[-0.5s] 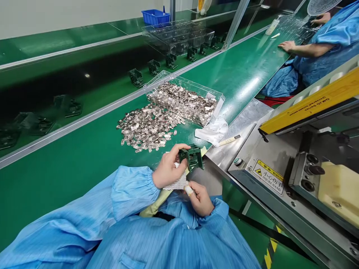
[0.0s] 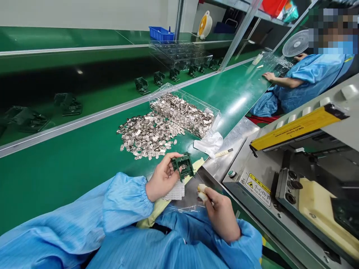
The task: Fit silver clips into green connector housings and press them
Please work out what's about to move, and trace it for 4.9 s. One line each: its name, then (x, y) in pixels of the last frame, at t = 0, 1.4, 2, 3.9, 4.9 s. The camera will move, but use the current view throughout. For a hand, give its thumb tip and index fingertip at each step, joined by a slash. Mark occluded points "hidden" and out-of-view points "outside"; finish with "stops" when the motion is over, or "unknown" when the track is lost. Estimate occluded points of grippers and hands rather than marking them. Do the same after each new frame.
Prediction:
green connector housing: (183, 166) (189, 174) (286, 266) hidden hidden
green connector housing: outside outside outside (240, 181) (125, 88)
silver gridded sheet: (175, 190) (177, 185) (173, 178) stops
left hand: (183, 168)/(181, 158) (182, 176)/(187, 166) (266, 251)/(280, 224) (238, 178)/(248, 177) (124, 92)/(113, 81)
right hand: (203, 196)/(199, 202) (187, 174)/(193, 164) outside/(297, 239) unknown

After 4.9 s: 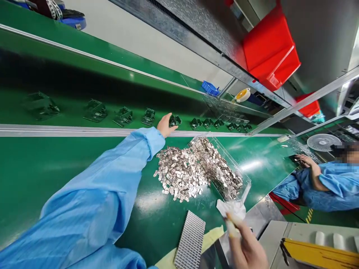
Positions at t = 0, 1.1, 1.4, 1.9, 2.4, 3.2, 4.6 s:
green connector housing: (149, 116) (139, 164) (132, 181) (161, 211) (167, 226) (184, 231) (196, 258)
left hand: (175, 125)/(172, 114) (143, 166)/(149, 155) (129, 205)/(132, 161) (157, 229)/(163, 200) (163, 236)/(170, 216) (170, 210)/(180, 185) outside/(203, 238)

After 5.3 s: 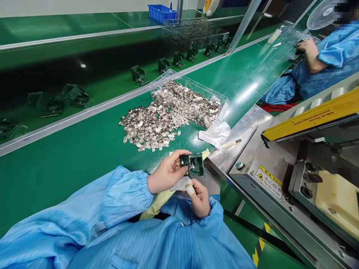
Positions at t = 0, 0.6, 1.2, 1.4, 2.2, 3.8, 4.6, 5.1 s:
green connector housing: hidden hidden hidden hidden outside outside (238, 193) (230, 179)
green connector housing: (192, 164) (186, 166) (187, 166) (187, 165) (189, 167) hidden outside hidden
silver gridded sheet: (181, 182) (178, 181) (179, 182) (178, 183) (178, 181) (178, 175) stops
left hand: (192, 168)/(192, 156) (185, 165)/(187, 154) (180, 164)/(183, 153) (179, 164)/(182, 153) (179, 170)/(183, 160) outside (243, 208)/(247, 184) (228, 188)/(241, 165)
right hand: (187, 186)/(185, 194) (201, 184)/(200, 187) (191, 173)/(187, 167) (190, 170)/(186, 165) (186, 169)/(190, 162) unknown

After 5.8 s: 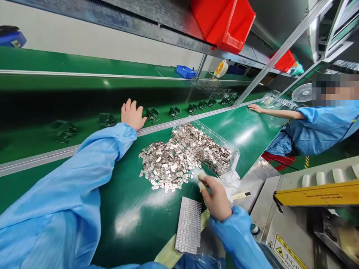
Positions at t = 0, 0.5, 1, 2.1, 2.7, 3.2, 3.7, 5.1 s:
green connector housing: (130, 125) (136, 128) (114, 198) (177, 238) (177, 242) (188, 233) (207, 218) (211, 232)
silver gridded sheet: (189, 226) (189, 226) (189, 226) (189, 226) (189, 226) (191, 220) (186, 232) (190, 226)
left hand: (147, 119)/(144, 110) (138, 128)/(140, 127) (113, 213)/(107, 170) (178, 248)/(179, 221) (178, 245)/(178, 226) (188, 238)/(192, 221) (204, 223)/(207, 208) (205, 231)/(209, 218)
right hand: (201, 186)/(197, 181) (195, 177)/(197, 178) (197, 220)/(191, 219) (183, 245)/(181, 246) (180, 246)/(187, 244) (211, 251)/(208, 244) (196, 247)/(193, 256) (208, 229)/(212, 224)

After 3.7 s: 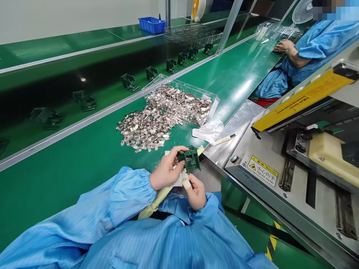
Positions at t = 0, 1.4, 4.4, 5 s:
green connector housing: hidden outside (117, 80) (119, 80)
green connector housing: (84, 100) (84, 100) (84, 100) (101, 90)
silver gridded sheet: (177, 176) (171, 168) (156, 160) (156, 160)
left hand: (185, 163)/(188, 151) (183, 166)/(186, 157) (129, 88)/(115, 77) (106, 91)/(95, 82)
right hand: (183, 181)/(183, 189) (186, 165)/(189, 160) (214, 150)/(216, 139) (172, 136)/(168, 137)

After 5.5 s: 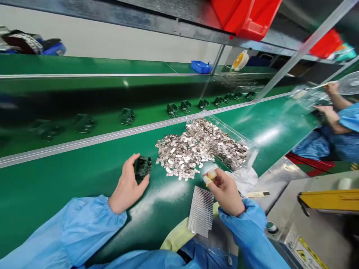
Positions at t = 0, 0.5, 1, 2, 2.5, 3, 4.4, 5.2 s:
green connector housing: (142, 168) (143, 181) (177, 185) (180, 195) (185, 200) (189, 207) (200, 229) (223, 202)
silver gridded sheet: (201, 211) (201, 211) (201, 211) (201, 211) (201, 211) (201, 211) (201, 211) (207, 227)
left hand: (148, 175)/(139, 154) (144, 191)/(141, 165) (185, 203)/(174, 181) (185, 210)/(177, 185) (186, 214)/(184, 191) (186, 213)/(189, 196) (200, 236)/(202, 218) (220, 204)/(224, 193)
right hand: (206, 179)/(206, 180) (185, 217)/(189, 217) (187, 215)/(187, 214) (192, 209)/(190, 209) (199, 211)/(197, 208) (191, 214)/(190, 210) (205, 234)/(211, 233) (209, 234)/(205, 242)

